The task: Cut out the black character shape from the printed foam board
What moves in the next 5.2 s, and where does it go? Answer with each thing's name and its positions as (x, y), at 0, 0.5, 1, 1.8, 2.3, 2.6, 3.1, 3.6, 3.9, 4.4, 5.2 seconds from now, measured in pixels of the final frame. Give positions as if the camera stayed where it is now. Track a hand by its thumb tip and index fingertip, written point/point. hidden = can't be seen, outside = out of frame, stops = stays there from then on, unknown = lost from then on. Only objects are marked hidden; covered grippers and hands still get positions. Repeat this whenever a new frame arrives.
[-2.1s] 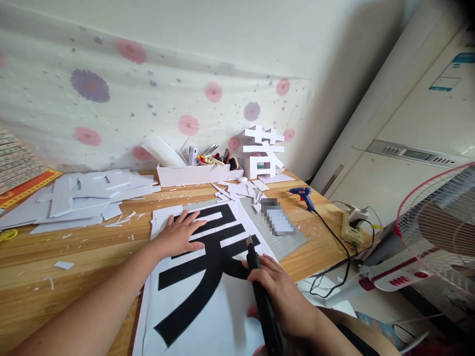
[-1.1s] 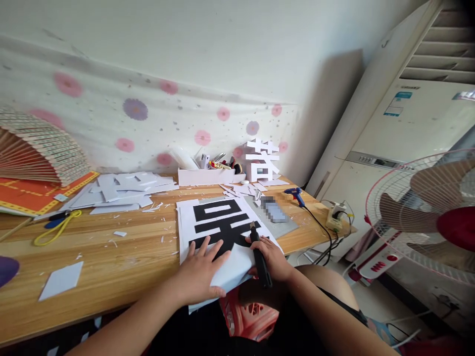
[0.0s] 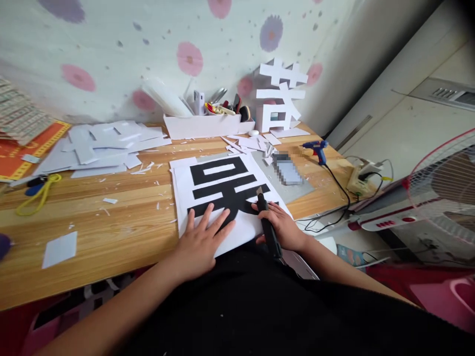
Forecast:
black utility knife: (268, 225) (245, 216) (246, 218) (247, 223) (248, 226) (277, 203) (318, 180) (313, 181) stops
cream pen-style craft knife with red charm: hidden hidden hidden hidden hidden hidden hidden hidden hidden (228, 111) (251, 121)
bunch of small white foam scraps: (246, 143) (246, 143) (246, 143) (246, 143) (246, 143) (246, 143) (246, 143) (234, 141) (211, 143) (204, 144) (204, 144)
left hand: (204, 255)/(233, 222) (204, 266)/(231, 228) (223, 180)/(223, 166) (215, 177)/(214, 165) (217, 183)/(221, 171) (219, 189)/(222, 173) (220, 196)/(223, 173) (221, 201)/(223, 174) unknown
right hand: (255, 239)/(257, 219) (233, 237)/(231, 211) (234, 241)/(232, 214) (240, 250)/(236, 226) (239, 246)/(235, 223) (262, 214)/(262, 195) (316, 168)/(301, 164) (230, 151)/(234, 143) (218, 154)/(209, 148) (223, 125)/(227, 122) (237, 124)/(243, 122)

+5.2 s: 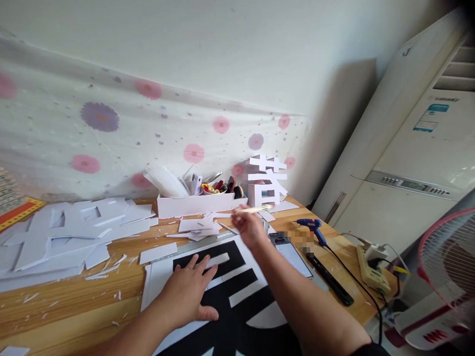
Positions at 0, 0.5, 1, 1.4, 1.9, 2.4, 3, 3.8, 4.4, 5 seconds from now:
cream pen-style craft knife with red charm: (251, 210) (219, 239) (216, 243) (215, 244) (214, 249) (213, 249) stops
left hand: (208, 318)/(216, 267) (208, 308)/(216, 267) (182, 315)/(178, 284) (181, 330)/(182, 290) (190, 320)/(184, 296) (173, 292)/(189, 285) (175, 289)/(191, 275) (176, 289)/(193, 276) stops
right hand: (237, 213)/(243, 209) (205, 235)/(207, 242) (197, 243)/(205, 243) (196, 245)/(205, 247) (198, 252)/(208, 253) (198, 253)/(208, 255) (198, 258)/(207, 260) stops

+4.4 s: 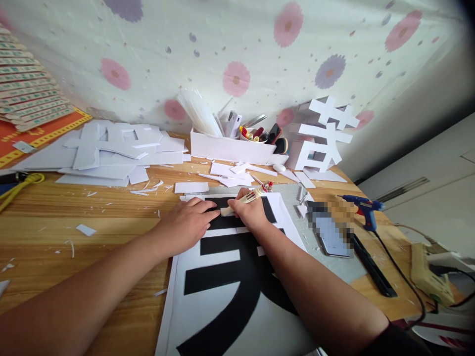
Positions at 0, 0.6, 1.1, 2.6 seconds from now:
cream pen-style craft knife with red charm: (244, 200) (245, 200) (248, 199) (267, 197)
right hand: (228, 201)/(238, 205) (229, 202)/(237, 206) (232, 202)/(242, 206) (250, 200)/(259, 203)

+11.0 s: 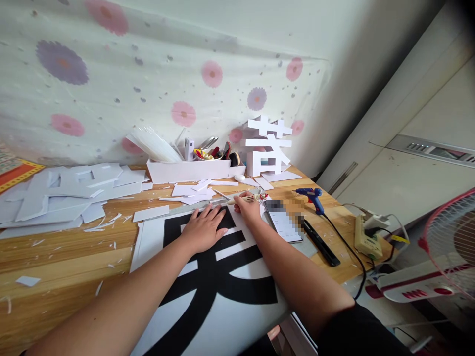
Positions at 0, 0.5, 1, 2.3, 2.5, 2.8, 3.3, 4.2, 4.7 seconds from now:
cream pen-style craft knife with red charm: (247, 198) (247, 198) (248, 198) (253, 209) (256, 211) (256, 211) (255, 209) (235, 218) (241, 217)

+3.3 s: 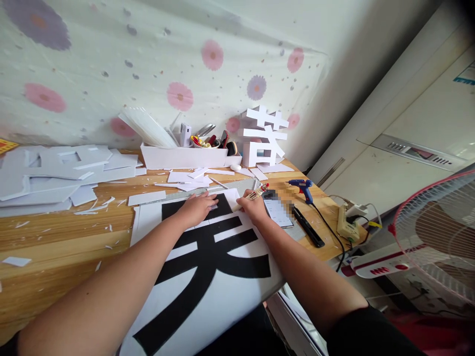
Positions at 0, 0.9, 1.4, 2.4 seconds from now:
cream pen-style craft knife with red charm: (251, 197) (232, 205) (237, 203) (252, 198)
right hand: (237, 200)/(244, 201) (217, 207)/(224, 211) (224, 204)/(232, 208) (241, 197)/(249, 200)

